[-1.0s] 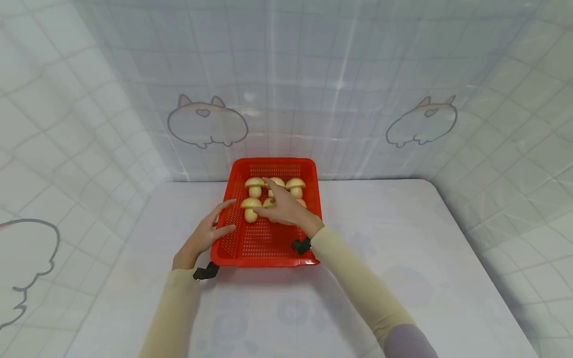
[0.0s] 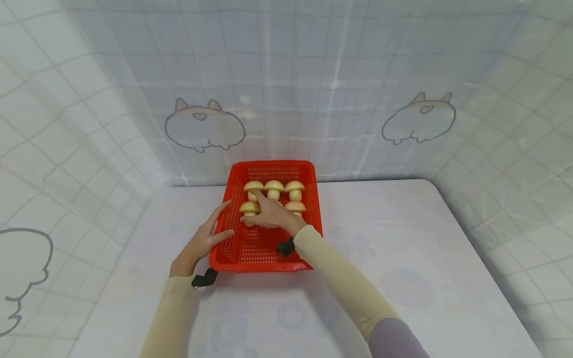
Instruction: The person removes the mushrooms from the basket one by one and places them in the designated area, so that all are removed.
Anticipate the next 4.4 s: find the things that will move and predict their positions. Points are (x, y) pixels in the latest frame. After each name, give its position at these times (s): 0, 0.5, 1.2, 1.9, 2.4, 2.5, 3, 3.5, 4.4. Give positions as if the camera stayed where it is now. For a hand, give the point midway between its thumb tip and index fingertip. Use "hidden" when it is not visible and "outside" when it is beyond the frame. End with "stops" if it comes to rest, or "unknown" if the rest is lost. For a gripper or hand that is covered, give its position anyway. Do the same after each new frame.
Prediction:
right hand: (237, 204) (235, 208) (237, 213) (238, 218) (238, 218) (237, 217) (237, 217) (238, 218) (241, 205)

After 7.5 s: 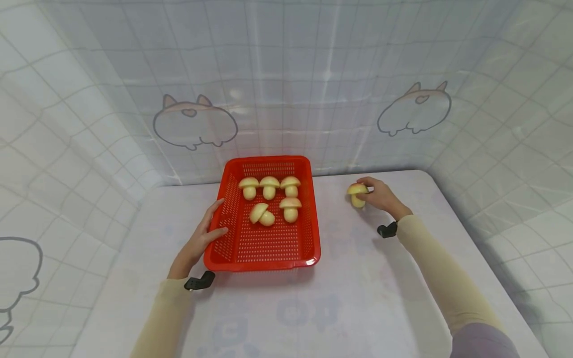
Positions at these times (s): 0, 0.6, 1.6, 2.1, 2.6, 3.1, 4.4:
right hand: (351, 189) (350, 187) (349, 188) (349, 188) (351, 189) (356, 189) (319, 173)

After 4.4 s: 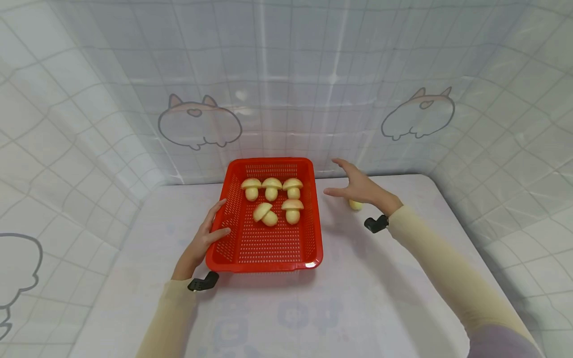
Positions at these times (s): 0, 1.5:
right hand: (322, 175) (250, 200)

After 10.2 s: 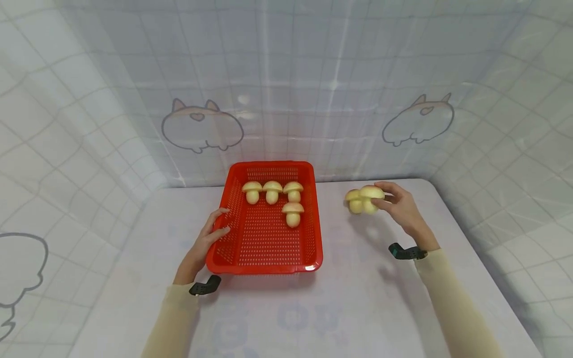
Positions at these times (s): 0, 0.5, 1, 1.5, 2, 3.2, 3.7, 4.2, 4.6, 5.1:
pale yellow toy mushroom: (371, 198) (379, 197) (381, 198) (382, 199) (379, 201) (377, 201) stops
right hand: (367, 193) (376, 192) (379, 193) (379, 194) (377, 195) (374, 196) (377, 197) (378, 195) (373, 197) (368, 192)

